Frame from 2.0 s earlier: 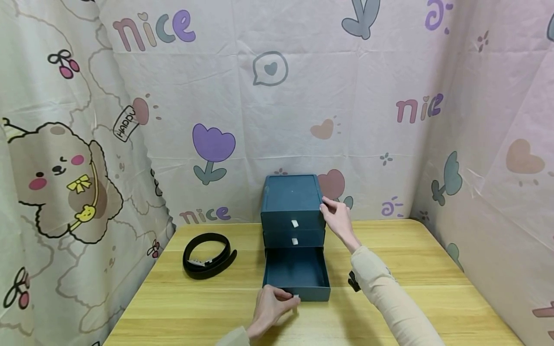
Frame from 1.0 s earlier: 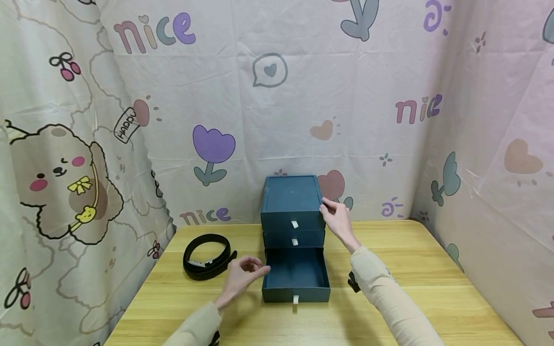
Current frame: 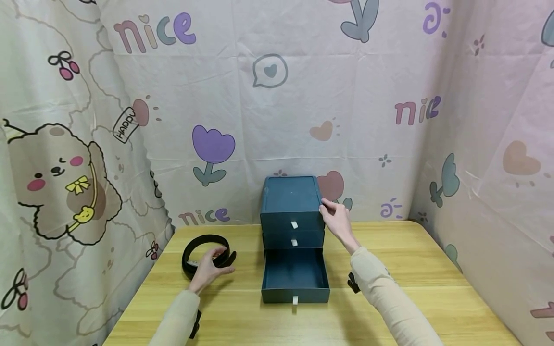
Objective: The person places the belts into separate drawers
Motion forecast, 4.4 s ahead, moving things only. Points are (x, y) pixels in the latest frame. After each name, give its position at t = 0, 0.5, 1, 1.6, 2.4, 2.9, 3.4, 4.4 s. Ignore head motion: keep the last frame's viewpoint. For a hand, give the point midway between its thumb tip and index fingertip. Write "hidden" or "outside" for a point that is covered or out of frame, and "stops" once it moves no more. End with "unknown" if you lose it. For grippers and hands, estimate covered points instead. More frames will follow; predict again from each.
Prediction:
black coiled belt: (207, 256) (207, 256) (207, 255) (208, 255) (213, 255) (215, 254) (217, 254) (221, 253)

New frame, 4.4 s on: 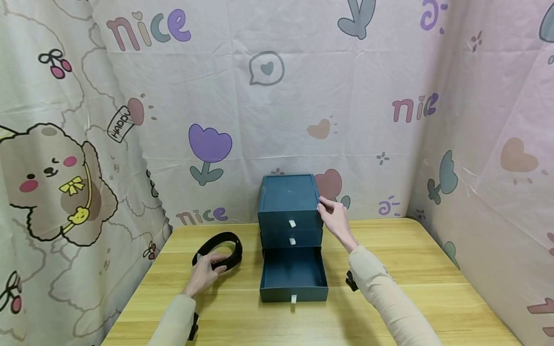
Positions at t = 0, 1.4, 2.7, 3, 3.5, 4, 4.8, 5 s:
black coiled belt: (218, 253) (234, 253) (262, 264) (271, 265) (276, 268) (283, 268) (292, 267) (292, 266)
left hand: (221, 266) (234, 268) (263, 282) (273, 282) (280, 285) (285, 284) (295, 280) (295, 278)

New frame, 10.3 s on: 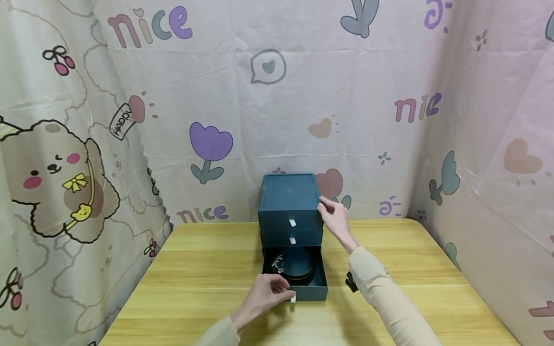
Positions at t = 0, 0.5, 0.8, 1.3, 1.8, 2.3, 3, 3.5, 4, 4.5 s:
dark teal drawer with white pull tab: (293, 277) (293, 277) (294, 276) (295, 274) (295, 273) (294, 272) (293, 268) (293, 266) stops
left hand: (288, 296) (290, 310) (292, 309) (293, 305) (292, 303) (292, 300) (290, 292) (290, 289) (290, 284) (290, 279)

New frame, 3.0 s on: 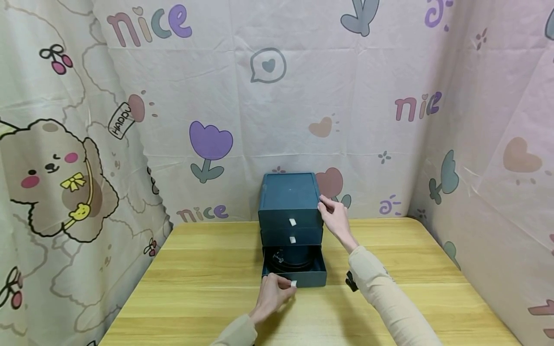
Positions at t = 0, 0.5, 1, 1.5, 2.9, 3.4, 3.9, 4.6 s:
dark teal drawer with white pull tab: (293, 267) (293, 266) (293, 264) (292, 261) (293, 255) (292, 254) (292, 253) hidden
left hand: (290, 292) (290, 289) (290, 284) (290, 278) (289, 266) stops

